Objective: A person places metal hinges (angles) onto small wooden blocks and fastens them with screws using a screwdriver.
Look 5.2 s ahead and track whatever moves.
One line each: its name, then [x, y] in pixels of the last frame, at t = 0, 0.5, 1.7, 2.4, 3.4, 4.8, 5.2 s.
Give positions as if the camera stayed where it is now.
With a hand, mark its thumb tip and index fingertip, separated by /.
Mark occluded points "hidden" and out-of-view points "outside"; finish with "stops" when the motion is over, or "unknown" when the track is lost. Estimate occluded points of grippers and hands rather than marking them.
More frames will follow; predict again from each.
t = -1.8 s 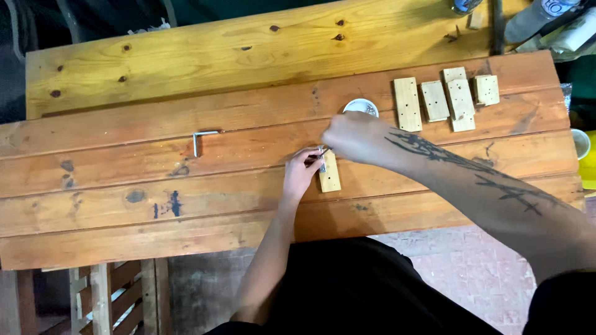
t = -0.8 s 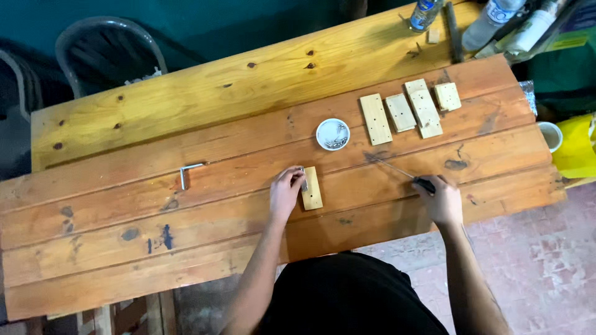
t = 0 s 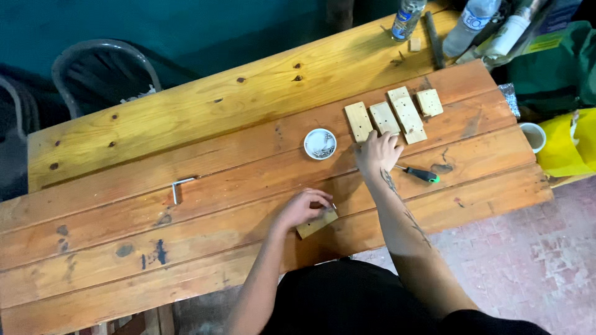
short wooden block with metal angle bracket: [317, 221] [317, 218] [321, 219] [273, 198] [274, 202] [272, 195] [271, 195]
long wooden block with drilled holes: [359, 122] [351, 127] [297, 197] [297, 197] [291, 196] stops
left hand: [327, 211]/[329, 208] [308, 198]/[306, 182] [312, 243]/[299, 218] [276, 213]/[264, 189] [291, 206]/[268, 188] [300, 219]/[290, 210] [306, 208]/[292, 195]
right hand: [356, 146]/[373, 141] [361, 153]/[372, 151] [338, 211]/[339, 205] [298, 192]/[298, 184] stops

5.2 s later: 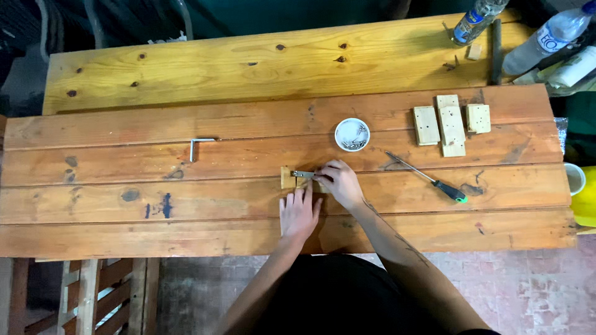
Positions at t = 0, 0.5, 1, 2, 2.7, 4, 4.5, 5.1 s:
screwdriver with black and green handle: [429, 180] [429, 180] [429, 180] [429, 180] [429, 180] [429, 180] [429, 180] [407, 183]
short wooden block with metal angle bracket: [289, 178] [288, 177] [287, 177] [289, 177] [288, 177] [295, 151] stops
long wooden block with drilled holes: [318, 186] [319, 186] [322, 186] [318, 184] [315, 186] [305, 196] stops
small metal screw: hidden hidden hidden [335, 153] [312, 175] [310, 176] stops
left hand: [322, 200]/[311, 183] [322, 197]/[309, 182] [321, 197]/[310, 180] [319, 196]/[309, 179] [320, 197]/[309, 185] [311, 183]/[312, 174] stops
right hand: [316, 178]/[320, 176] [316, 179]/[321, 173] [335, 157]/[334, 152] [334, 156]/[337, 151] [315, 176]/[314, 172] [309, 179]/[311, 177] [369, 174]/[375, 168] [399, 187]/[413, 171]

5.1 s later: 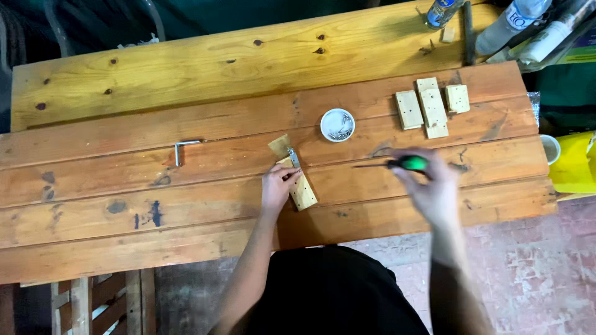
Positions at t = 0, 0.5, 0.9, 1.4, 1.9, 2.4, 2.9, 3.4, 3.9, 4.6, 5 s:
screwdriver with black and green handle: [396, 164] [312, 160] [310, 163] [297, 166] [288, 163] [286, 166] [291, 166] [293, 163] [293, 157] [298, 164] [374, 170]
right hand: [389, 169]/[402, 151] [302, 164]/[303, 149] [302, 164]/[307, 154] [298, 173]/[306, 162] [297, 171]/[297, 167] [283, 167]/[293, 158] [285, 163]/[304, 162] [297, 161]/[316, 156] [295, 169]/[305, 163] [301, 155]/[322, 159] [389, 177]/[392, 167]

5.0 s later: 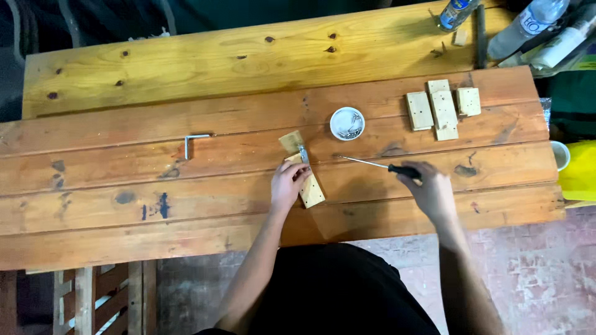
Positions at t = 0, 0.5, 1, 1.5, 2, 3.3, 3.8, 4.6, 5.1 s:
screwdriver with black and green handle: [386, 167] [377, 162] stops
left hand: [309, 172]/[308, 166] [316, 175]/[312, 161] [315, 175]/[308, 161] [313, 174]/[306, 163] [313, 174]/[305, 164] [304, 169]/[303, 167] [305, 169]/[302, 170] [302, 160]/[300, 155] [303, 159]/[301, 155]
right hand: [399, 176]/[401, 166] [356, 138]/[355, 134] [342, 136]/[340, 131] [310, 158]/[307, 156] [305, 156]/[306, 154] [308, 157]/[307, 156] [305, 156]/[305, 155] [302, 154]/[307, 153] [379, 173]/[392, 159]

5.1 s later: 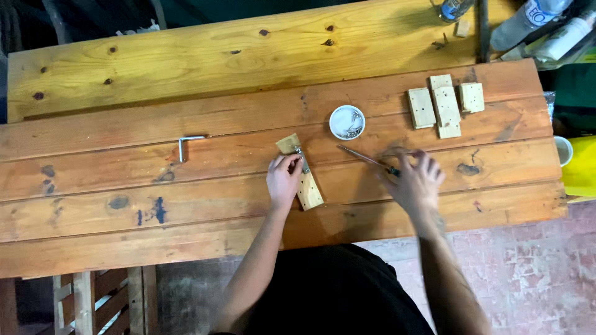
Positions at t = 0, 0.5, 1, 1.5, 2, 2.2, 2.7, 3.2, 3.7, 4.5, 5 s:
screwdriver with black and green handle: [380, 165] [361, 160] [312, 149] [309, 148] [310, 147] [310, 158] [308, 148] [309, 146] [304, 149] [308, 141] [303, 150]
right hand: [379, 175]/[393, 160] [361, 165]/[365, 151] [310, 153]/[309, 142] [309, 150]/[304, 137] [299, 137]/[326, 138] [304, 163]/[305, 151] [303, 156]/[315, 141] [320, 153]/[302, 147] [308, 150]/[278, 147] [314, 160]/[302, 144] [291, 153]/[305, 140]

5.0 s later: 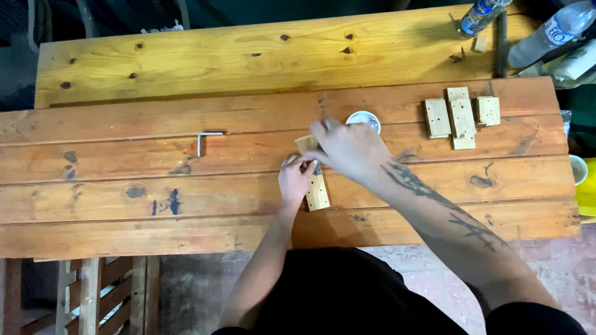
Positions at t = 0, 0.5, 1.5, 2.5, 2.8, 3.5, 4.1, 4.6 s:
screwdriver with black and green handle: [321, 149] [332, 150] [394, 153] stops
short wooden block with metal angle bracket: [305, 143] [305, 142] [305, 143] [256, 148] [247, 144] stops
long wooden block with drilled holes: [315, 185] [313, 183] [309, 170] [274, 175] [264, 172] [275, 167] stops
left hand: [313, 163]/[311, 159] [313, 164]/[312, 159] [311, 158]/[299, 151] [261, 165]/[257, 165] [245, 159]/[247, 161] [241, 156]/[238, 151] [238, 156]/[236, 150] [269, 183]/[271, 188]
right hand: [310, 150]/[325, 138] [336, 149]/[347, 154] [300, 187]/[321, 168] [285, 175]/[281, 170] [273, 172]/[270, 170] [296, 173]/[295, 161] [295, 173]/[297, 163] [353, 160]/[359, 150]

